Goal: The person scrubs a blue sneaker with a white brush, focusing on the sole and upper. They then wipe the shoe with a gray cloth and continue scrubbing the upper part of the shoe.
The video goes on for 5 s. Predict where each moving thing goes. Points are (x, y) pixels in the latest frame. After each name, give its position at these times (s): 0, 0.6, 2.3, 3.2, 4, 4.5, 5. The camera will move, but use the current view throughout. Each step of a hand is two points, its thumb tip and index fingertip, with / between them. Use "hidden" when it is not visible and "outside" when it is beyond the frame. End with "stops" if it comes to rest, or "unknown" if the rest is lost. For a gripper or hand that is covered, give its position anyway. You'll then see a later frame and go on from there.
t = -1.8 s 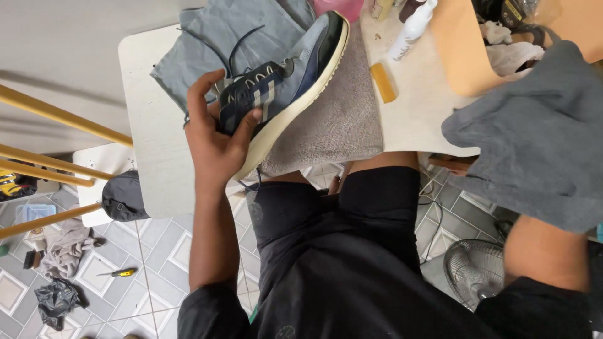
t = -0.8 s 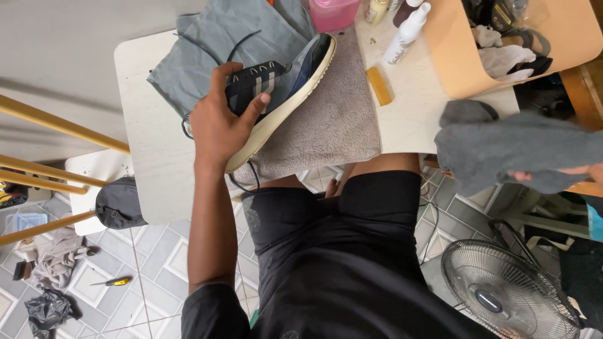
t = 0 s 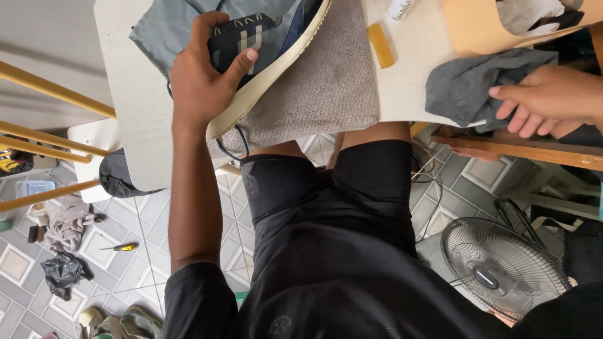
blue sneaker: (259, 55) (256, 52) (259, 43) (259, 45) (260, 42) stops
dark gray cloth: (476, 87) (491, 75) stops
white brush with black handle: hidden hidden hidden outside outside outside (340, 36)
left hand: (255, 50)/(225, 26) (234, 49)/(227, 14) (199, 43)/(198, 51) (194, 45)/(198, 51) (195, 43)/(193, 52) (192, 46)/(196, 50) (216, 44)/(198, 52)
right hand: (487, 87)/(500, 119) (349, 196)/(360, 159) unknown

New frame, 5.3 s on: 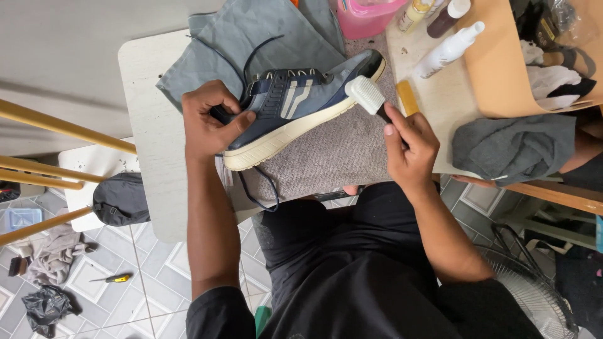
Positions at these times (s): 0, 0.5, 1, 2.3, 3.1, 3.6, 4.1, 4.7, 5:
white brush with black handle: (375, 104) (372, 106) outside outside outside outside outside outside outside
white spray bottle: (449, 51) (449, 51) hidden (375, 121) (412, 92) (476, 45) stops
left hand: (257, 108)/(236, 116) (257, 108)/(236, 115) (250, 108)/(235, 119) (256, 109)/(236, 116) (250, 110)/(235, 121) (248, 107)/(234, 120) (246, 106)/(234, 118) stops
right hand: (388, 126)/(384, 106) (391, 126)/(388, 107) (408, 11)/outside (369, 128)/(365, 88) (405, 97)/(415, 51) (433, 56)/(514, 19) (397, 11)/outside (418, 17)/(416, 2) (414, 40)/(418, 36)

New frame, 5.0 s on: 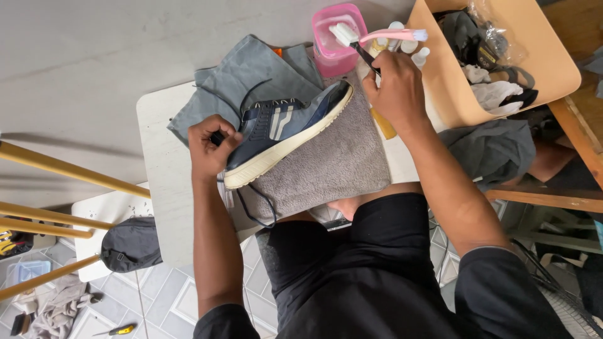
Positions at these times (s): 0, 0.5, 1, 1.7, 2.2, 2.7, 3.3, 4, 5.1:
white brush with black handle: (353, 43) (356, 40) (356, 41) (365, 57) (340, 129) (332, 131) (346, 116) (336, 138) (354, 119)
left hand: (240, 132)/(234, 140) (240, 133)/(236, 132) (240, 133)/(237, 133) (245, 129)/(235, 132) (251, 130)/(233, 129) stops
right hand: (377, 72)/(378, 69) (367, 66)/(368, 49) (370, 65)/(368, 52) (381, 77)/(369, 81) (357, 138)/(352, 126) (349, 139)/(345, 127) (354, 136)/(350, 124) (353, 144)/(351, 133) (371, 122)/(366, 115)

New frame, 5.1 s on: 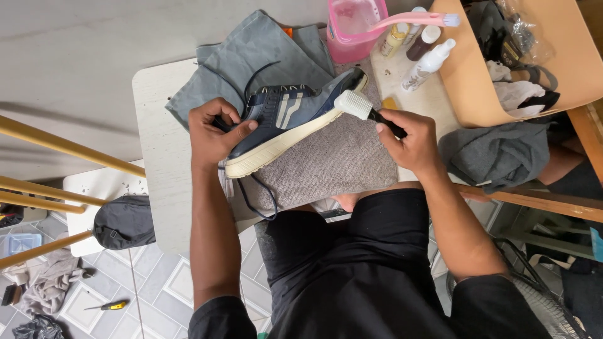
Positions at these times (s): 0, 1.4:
right hand: (384, 117)/(380, 109) (377, 129)/(375, 119)

